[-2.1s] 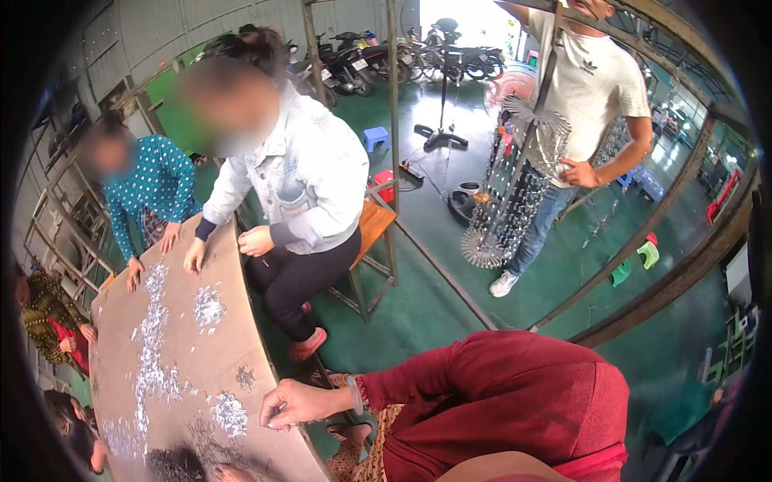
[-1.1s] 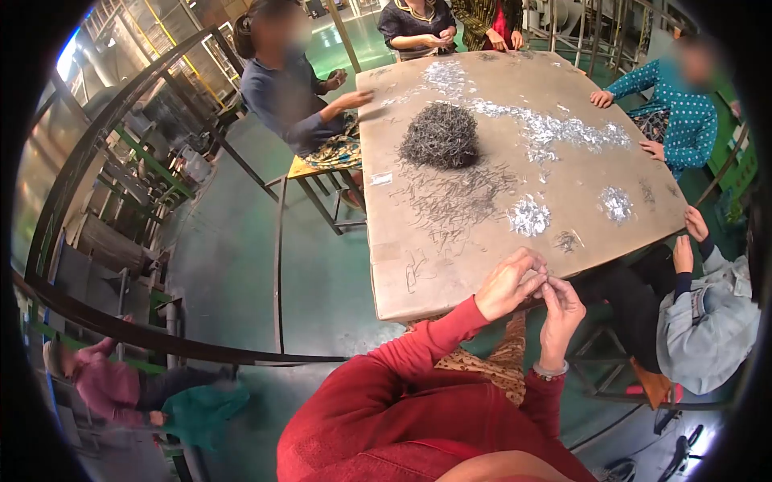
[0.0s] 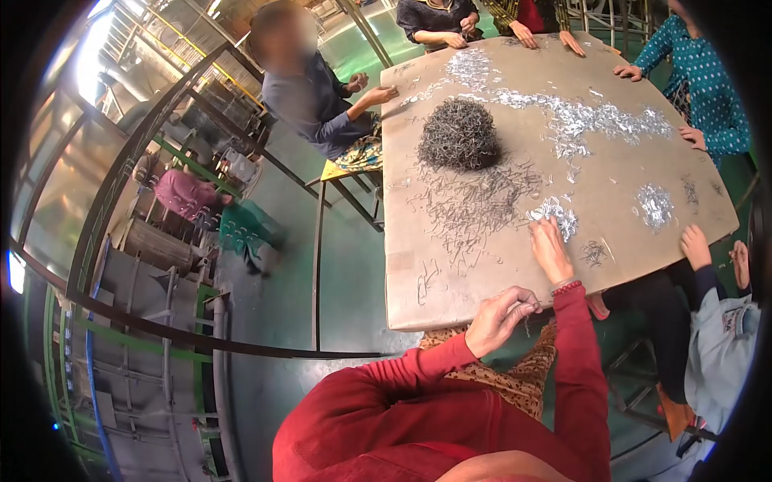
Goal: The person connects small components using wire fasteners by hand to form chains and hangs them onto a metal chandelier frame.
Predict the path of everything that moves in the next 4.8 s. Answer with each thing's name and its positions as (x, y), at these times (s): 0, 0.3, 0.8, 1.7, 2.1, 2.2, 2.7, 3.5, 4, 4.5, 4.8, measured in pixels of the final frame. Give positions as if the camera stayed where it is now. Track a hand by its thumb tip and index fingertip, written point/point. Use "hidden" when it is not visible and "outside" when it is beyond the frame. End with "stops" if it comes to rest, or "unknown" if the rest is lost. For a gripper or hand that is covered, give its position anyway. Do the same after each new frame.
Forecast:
chain of small silver components and wire links: (528, 321) (535, 315) (511, 342) (523, 311) (526, 324) (532, 309) (533, 322) (519, 325) (518, 312) (514, 329) (537, 313)
left hand: (528, 305)/(531, 303) (531, 308)/(533, 305) (512, 327)/(515, 322) (516, 311)/(517, 301) (519, 316)/(519, 308) (517, 314)/(518, 296) (490, 256)/(492, 251) (526, 303)/(528, 297) (518, 308)/(521, 304) (520, 313)/(521, 308) (528, 314)/(527, 309)
right hand: (538, 237)/(535, 232) (542, 228)/(538, 213) (534, 235)/(530, 224) (531, 301)/(529, 291) (540, 304)/(542, 292) (542, 300)/(543, 289) (551, 306)/(551, 294) (536, 315)/(537, 303) (539, 266)/(541, 256) (538, 277)/(538, 265) (546, 310)/(551, 294)

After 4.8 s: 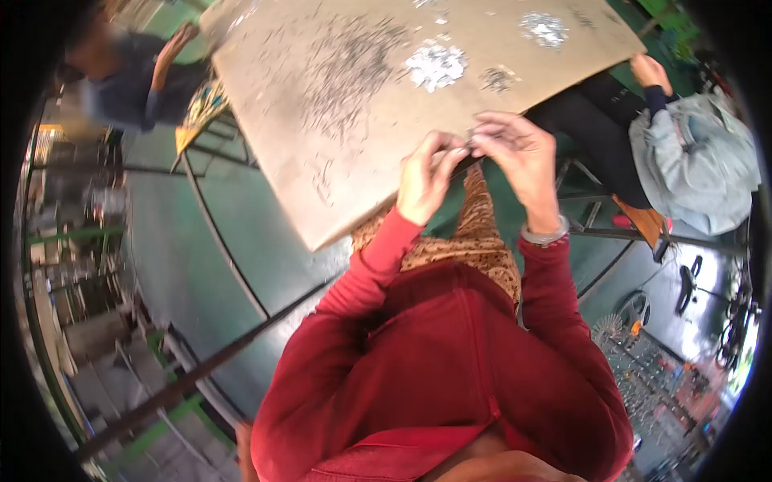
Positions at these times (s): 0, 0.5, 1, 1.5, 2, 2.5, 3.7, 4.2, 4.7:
chain of small silver components and wire links: (469, 147) (447, 171) (454, 177) (465, 152) (457, 155) (470, 192) (462, 150) (458, 144) (440, 167)
left hand: (459, 153)/(454, 149) (394, 119)/(393, 110) (421, 136)/(420, 131) (460, 153)/(459, 146) (448, 153)/(447, 150) (448, 165)/(449, 163) (454, 156)/(451, 148) (448, 152)/(444, 143) (361, 109)/(357, 111)
right hand: (480, 138)/(477, 118) (475, 146)/(471, 135) (475, 157)/(472, 144) (473, 160)/(470, 150) (463, 57)/(459, 53) (432, 68)/(432, 62) (469, 134)/(462, 124) (466, 136)/(467, 118) (465, 150)/(463, 139)

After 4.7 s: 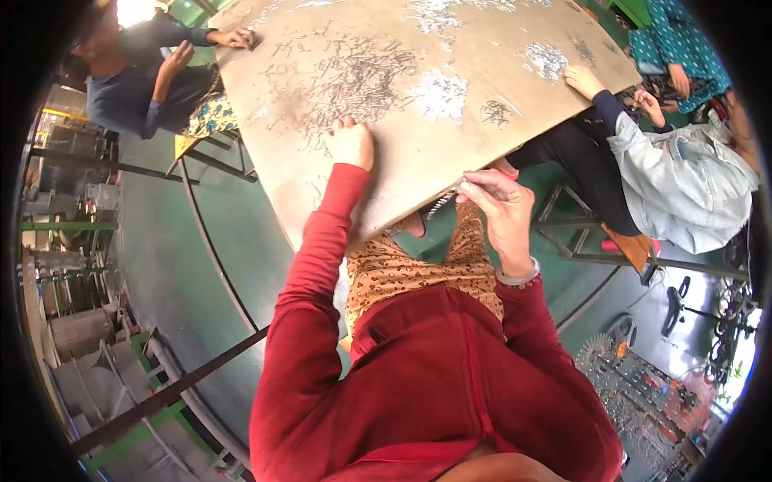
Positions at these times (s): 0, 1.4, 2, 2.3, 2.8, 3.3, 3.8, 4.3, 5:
chain of small silver components and wire links: (443, 201) (469, 189) (481, 189) (474, 189) (475, 189) (461, 179) (460, 182) (437, 212) (476, 220)
left hand: (365, 134)/(362, 136) (409, 124)/(412, 124) (476, 191)/(478, 186) (467, 188)/(466, 181) (466, 188)/(467, 185) (459, 186)/(459, 178) (453, 193)/(450, 182) (336, 173)/(334, 170) (479, 203)/(473, 194)
right hand: (467, 186)/(466, 176) (477, 205)/(474, 196) (490, 202)/(488, 190) (476, 199)/(475, 191) (464, 123)/(459, 113) (466, 165)/(462, 133) (470, 179)/(472, 156) (474, 184)/(473, 173) (490, 197)/(492, 183)

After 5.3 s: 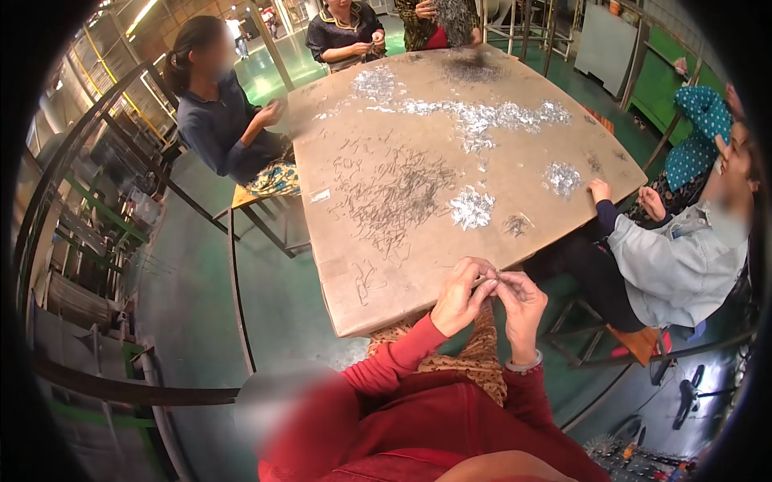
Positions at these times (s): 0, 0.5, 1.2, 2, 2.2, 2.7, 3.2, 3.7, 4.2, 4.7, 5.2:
chain of small silver components and wire links: (496, 283) (494, 280) (486, 281) (479, 276) (461, 293) (479, 293) (504, 295) (595, 263) (658, 438) hidden hidden
left hand: (492, 281)/(490, 274) (488, 283)/(488, 279) (481, 283)/(480, 277) (472, 288)/(470, 276) (444, 273)/(439, 263) (422, 247)/(416, 244) (511, 252)/(511, 249) (601, 262)/(593, 250) (540, 317)/(541, 318) (503, 300)/(506, 296) (503, 297)/(504, 293)
right hand: (499, 283)/(501, 275) (509, 248)/(507, 239) (490, 230)/(488, 224) (490, 274)/(491, 267) (486, 278)/(487, 271) (501, 276)/(501, 262) (525, 263)/(522, 254) (587, 282)/(595, 273) unknown

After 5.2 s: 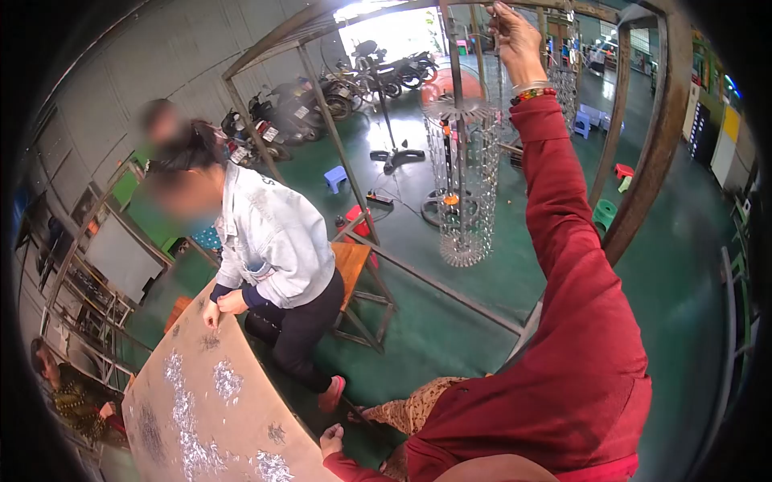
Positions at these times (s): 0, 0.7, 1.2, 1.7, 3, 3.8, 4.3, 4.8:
chain of small silver components and wire links: (496, 78) (471, 64) hidden hidden hidden hidden hidden hidden
right hand: (500, 9)/(498, 5) outside unknown

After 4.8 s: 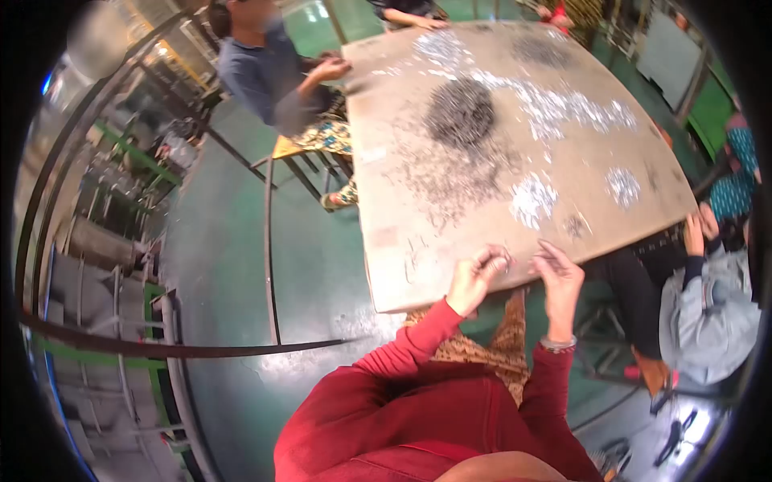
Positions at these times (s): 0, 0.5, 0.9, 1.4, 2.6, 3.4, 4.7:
short chain of silver components and wire links: (502, 260) (508, 267) (516, 272) (518, 280) (557, 291) (545, 297) (524, 291)
left hand: (503, 262)/(507, 260) (504, 272)/(506, 270) (513, 276)/(513, 269) (510, 286)/(511, 278) (557, 293)/(555, 285) (545, 292)/(542, 289) (517, 291)/(518, 287)
right hand: (536, 258)/(538, 241) (542, 224)/(541, 218) (537, 248)/(536, 226) (526, 277)/(531, 258) (555, 302)/(560, 290) (530, 211)/(532, 207) (524, 236)/(524, 234)

